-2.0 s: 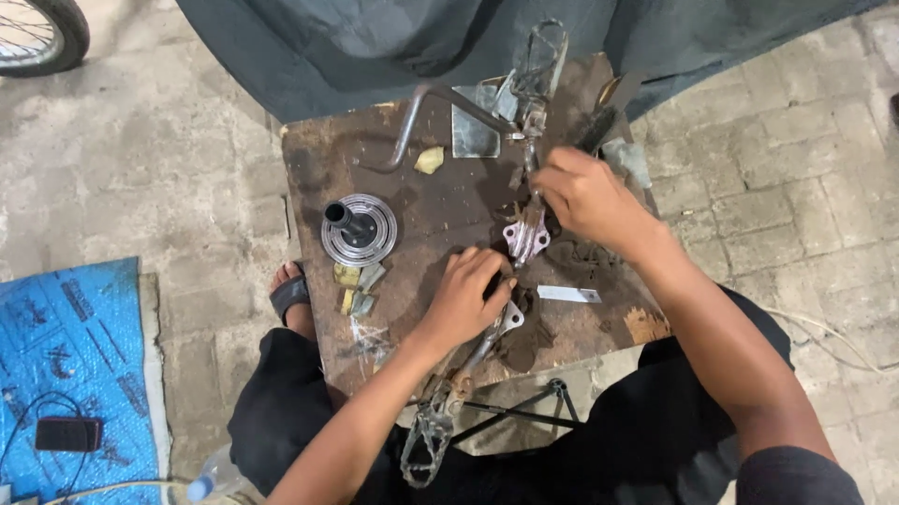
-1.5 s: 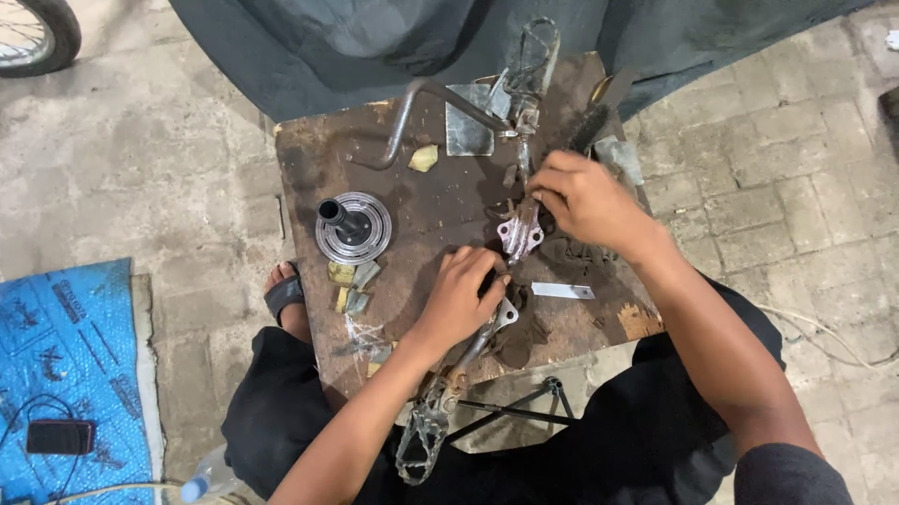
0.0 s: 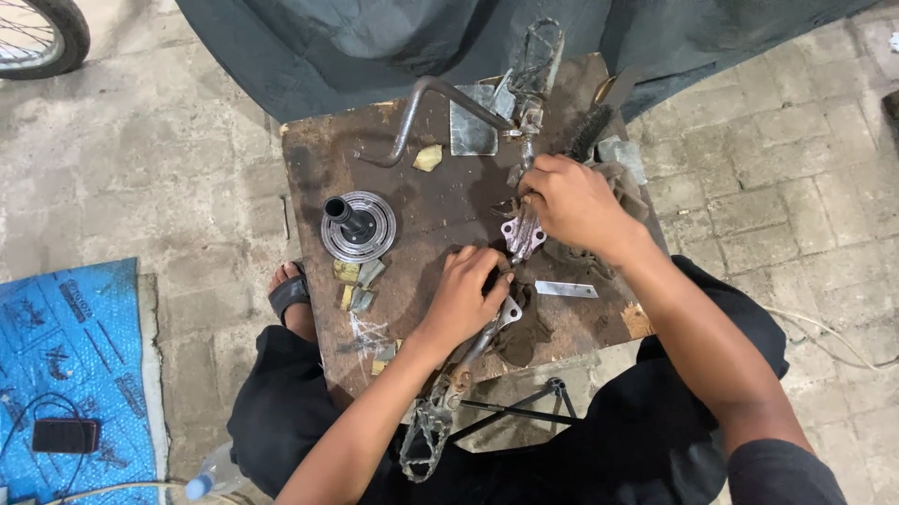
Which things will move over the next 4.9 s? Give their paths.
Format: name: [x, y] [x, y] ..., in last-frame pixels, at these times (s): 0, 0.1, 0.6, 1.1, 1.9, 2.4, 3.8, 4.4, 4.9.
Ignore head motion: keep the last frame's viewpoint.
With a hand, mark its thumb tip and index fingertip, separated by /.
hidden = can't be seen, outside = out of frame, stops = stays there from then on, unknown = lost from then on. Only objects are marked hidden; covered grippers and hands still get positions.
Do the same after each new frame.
flat silver blade: [566, 289] [566, 289] [566, 289] [558, 291] [581, 181] [544, 163] [546, 188] [563, 186] [577, 217]
small folded sandpaper piece: [527, 199] [531, 203] [555, 195] stops
left hand: [505, 278]/[504, 276] [505, 278]/[503, 275] [506, 276]/[505, 273] [505, 275]/[504, 274] [503, 275]/[504, 275] [503, 275]/[503, 273] [507, 276]/[505, 272] [531, 274]/[524, 270] [529, 269]/[527, 272]
right hand: [532, 201]/[532, 200] [539, 205]/[541, 201] [560, 256]/[549, 255] [568, 297]/[572, 278] [564, 214]/[558, 206] [539, 177]/[524, 163] [545, 191]/[544, 189] [562, 192]/[560, 186] [573, 223]/[566, 210]

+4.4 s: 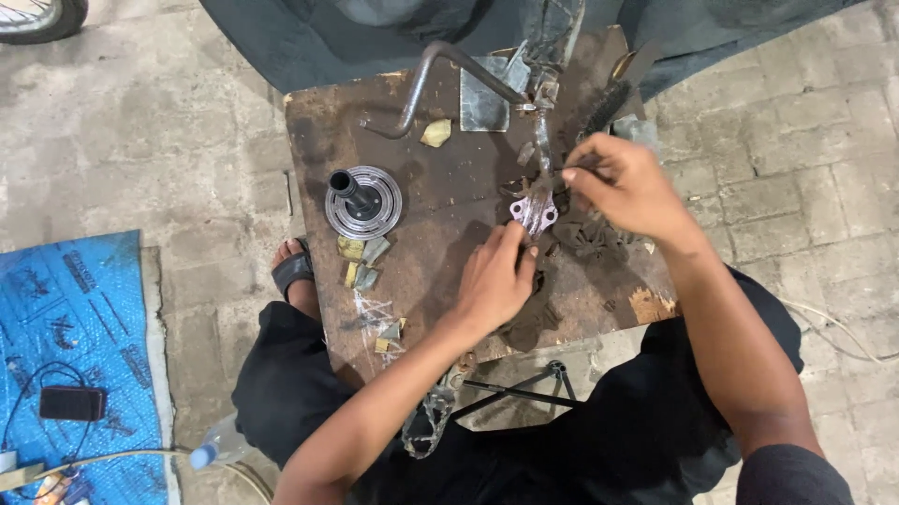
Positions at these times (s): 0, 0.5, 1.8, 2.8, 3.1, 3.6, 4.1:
flat silver blade: [573, 167] [586, 200] [566, 212] [560, 219] stops
left hand: [535, 257]/[529, 254] [534, 253]/[531, 256] [517, 251]/[520, 250] [516, 256]/[525, 247] [515, 261]/[528, 248] stops
right hand: [572, 174]/[569, 167] [581, 207]/[574, 192] [565, 215]/[562, 219] [561, 228]/[563, 227] [556, 228]/[558, 238] [553, 233]/[558, 243] [556, 237]/[555, 241]

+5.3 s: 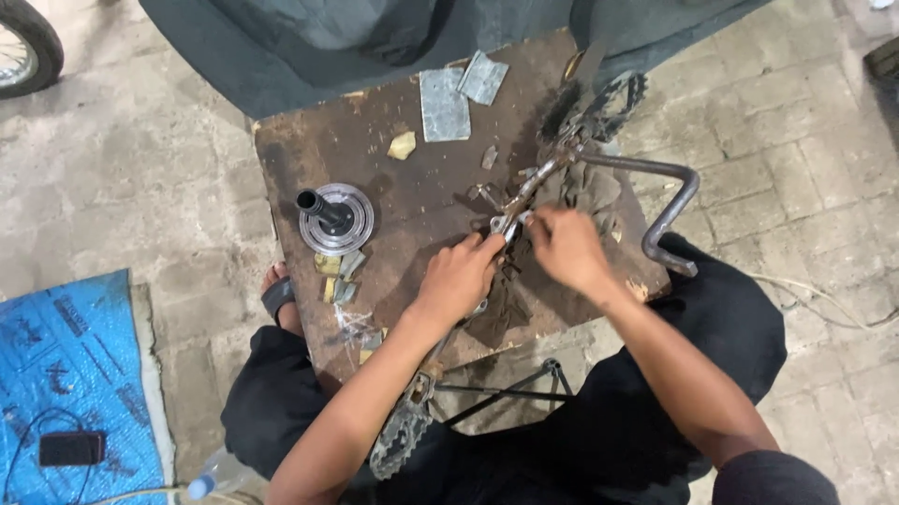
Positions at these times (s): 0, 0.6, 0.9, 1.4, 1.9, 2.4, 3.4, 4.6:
flat silver blade: [527, 217] [526, 219] [527, 217] [527, 218] [531, 217] [530, 238] [541, 231] [542, 229]
right hand: [530, 231]/[531, 240] [532, 226]/[537, 241] [534, 224]/[539, 239] [532, 227]/[537, 240] [539, 225]/[542, 236] [527, 244]/[526, 232] [526, 237]/[527, 229] [526, 229]/[528, 220]

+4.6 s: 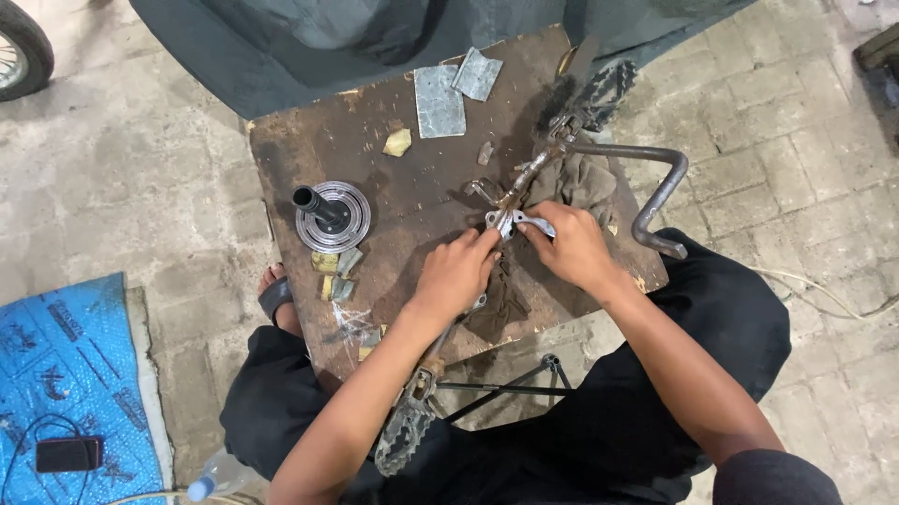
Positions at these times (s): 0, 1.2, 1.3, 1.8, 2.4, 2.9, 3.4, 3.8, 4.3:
right hand: [522, 223]/[524, 214] [523, 221]/[524, 214] [521, 225]/[525, 216] [524, 222]/[527, 214] [523, 226]/[527, 218] [520, 230]/[526, 220] [526, 223]/[532, 228] [542, 215]/[537, 217] [540, 212]/[536, 214]

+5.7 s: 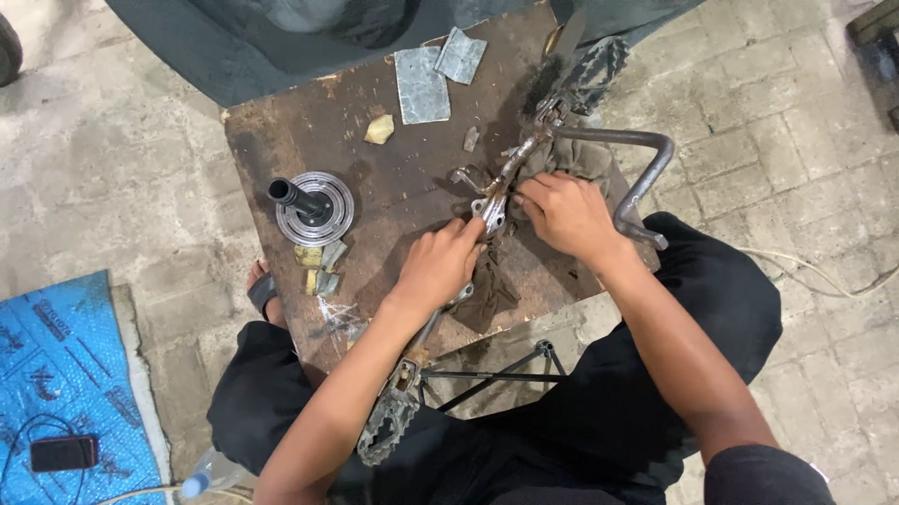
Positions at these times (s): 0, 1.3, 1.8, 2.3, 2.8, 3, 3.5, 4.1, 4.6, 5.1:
right hand: [523, 199]/[529, 201] [525, 203]/[532, 205] [525, 204]/[530, 207] [525, 203]/[532, 212] [521, 210]/[524, 221] [521, 207]/[529, 218] [520, 207]/[521, 212] [521, 197]/[519, 193] [506, 211]/[510, 223] [507, 216]/[515, 229]

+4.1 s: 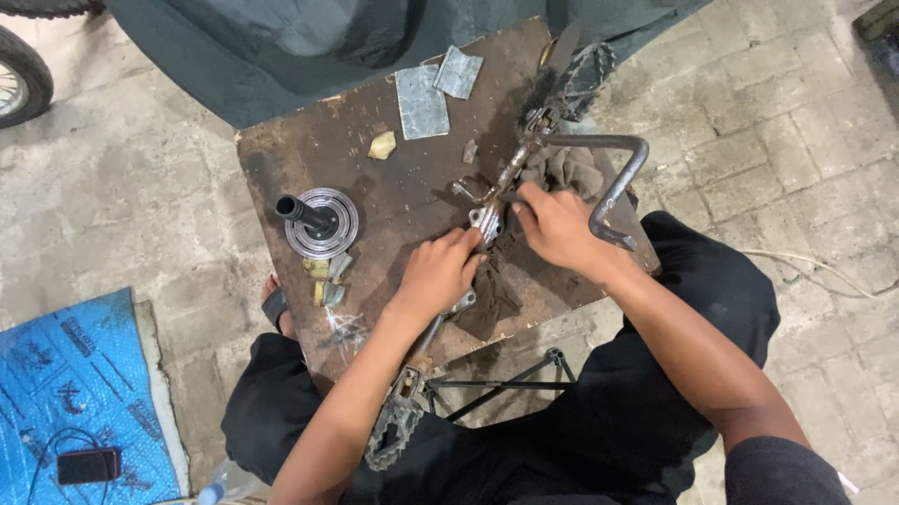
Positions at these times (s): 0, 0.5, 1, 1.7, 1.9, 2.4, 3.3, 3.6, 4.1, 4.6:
flat silver blade: hidden [500, 211] [502, 209] [500, 232] hidden hidden [505, 248] [508, 253] [512, 242] hidden
left hand: [479, 259]/[477, 244] [477, 259]/[478, 240] [477, 260]/[479, 242] [478, 259]/[477, 244] [476, 257]/[477, 247] [473, 261]/[468, 257] [464, 259]/[458, 258] stops
right hand: [519, 206]/[518, 202] [506, 220]/[510, 231] [505, 225]/[514, 237] [502, 235]/[499, 241] [504, 233]/[509, 239] [503, 233]/[512, 240] [506, 258]/[514, 247] [509, 259]/[514, 249] [514, 251]/[514, 242] [545, 155]/[584, 99]

